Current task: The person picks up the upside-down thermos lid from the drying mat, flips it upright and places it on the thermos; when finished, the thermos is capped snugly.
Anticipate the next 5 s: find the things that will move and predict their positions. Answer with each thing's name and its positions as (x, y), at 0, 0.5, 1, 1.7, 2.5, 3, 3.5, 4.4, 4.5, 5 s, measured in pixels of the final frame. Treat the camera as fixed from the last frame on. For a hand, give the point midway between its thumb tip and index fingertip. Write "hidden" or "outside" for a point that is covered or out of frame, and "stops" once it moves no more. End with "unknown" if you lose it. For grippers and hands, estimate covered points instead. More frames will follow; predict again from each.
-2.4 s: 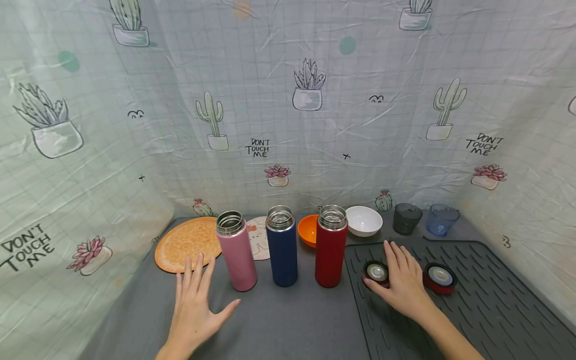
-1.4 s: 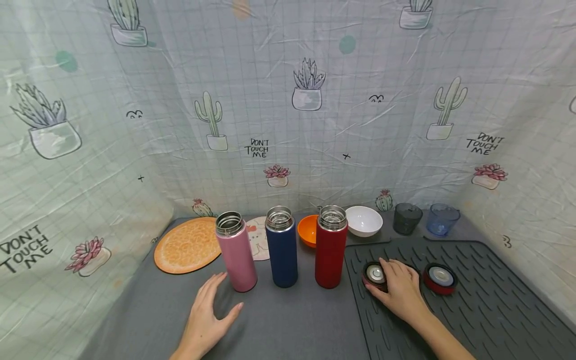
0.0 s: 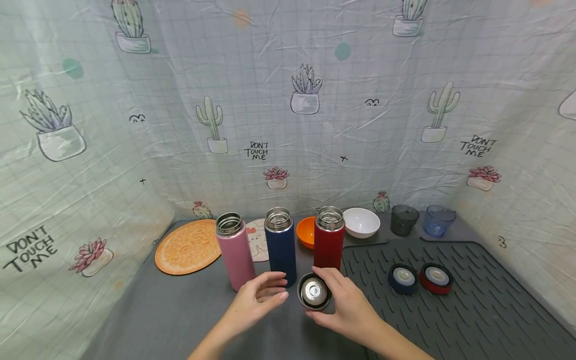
pink thermos lid with steel top: (314, 292) (290, 295) (289, 294) (286, 282) (295, 287) (290, 262) (254, 243) (224, 217) stops
left hand: (284, 285) (287, 292) (284, 291) (281, 285) (286, 287) (236, 247) (229, 236) stops
right hand: (306, 292) (284, 297) (284, 297) (289, 284) (288, 286) (285, 261) (249, 241) (220, 214) stops

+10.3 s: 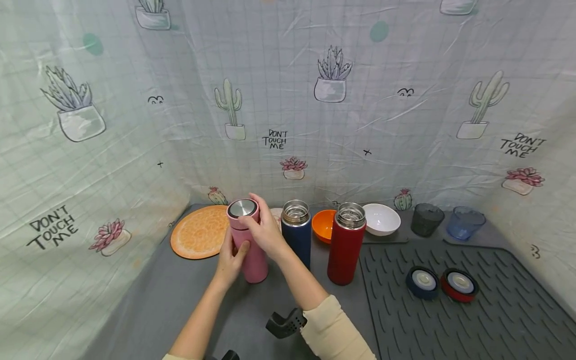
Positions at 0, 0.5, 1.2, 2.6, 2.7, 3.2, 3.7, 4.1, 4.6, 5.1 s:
left hand: (243, 230) (244, 230) (244, 231) (242, 232) (243, 232) (243, 234) (242, 232) (237, 229) (224, 226) (278, 273)
right hand: (240, 206) (240, 206) (238, 210) (235, 210) (237, 211) (238, 210) (240, 208) (247, 224) (308, 265) (392, 270)

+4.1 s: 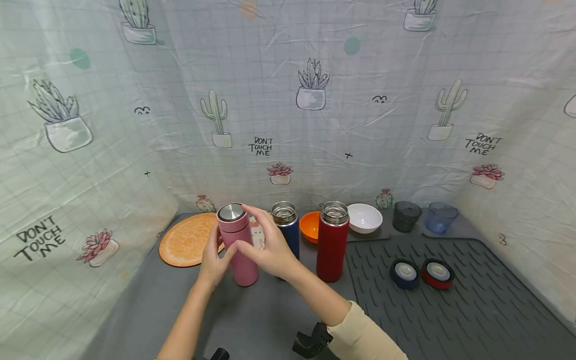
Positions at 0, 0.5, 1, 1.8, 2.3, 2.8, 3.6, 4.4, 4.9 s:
navy blue thermos lid: (405, 273) (405, 273) (405, 273) (406, 272) (387, 273) (352, 277) (313, 284) (320, 282) (320, 272)
left hand: (228, 231) (215, 227) (269, 270) (294, 292) (295, 290) (314, 282) (311, 278) (314, 288) (310, 271)
right hand: (238, 224) (297, 259) (375, 262) (402, 271) (380, 271) (343, 276) (308, 282) (310, 280) (311, 270)

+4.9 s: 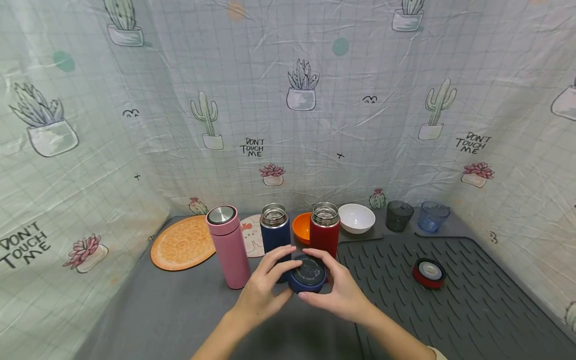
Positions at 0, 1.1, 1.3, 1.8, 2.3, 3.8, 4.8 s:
navy blue thermos lid: (307, 274) (272, 204) (273, 205) stops
left hand: (298, 273) (277, 224) (277, 225) (277, 225) (277, 225) (270, 224) (271, 224)
right hand: (300, 272) (267, 202) (269, 204) stops

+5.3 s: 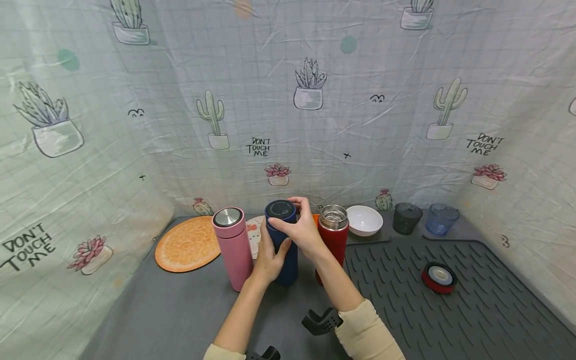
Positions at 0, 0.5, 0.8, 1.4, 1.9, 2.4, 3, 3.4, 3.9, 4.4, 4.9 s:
left hand: (278, 225) (278, 226) (278, 226) (278, 224) (278, 226) (279, 226) (278, 225) (279, 226) (277, 226) (273, 217) (301, 235)
right hand: (278, 208) (278, 207) (280, 209) (280, 206) (279, 208) (280, 210) (278, 209) (277, 211) (278, 209) (290, 216) (337, 251)

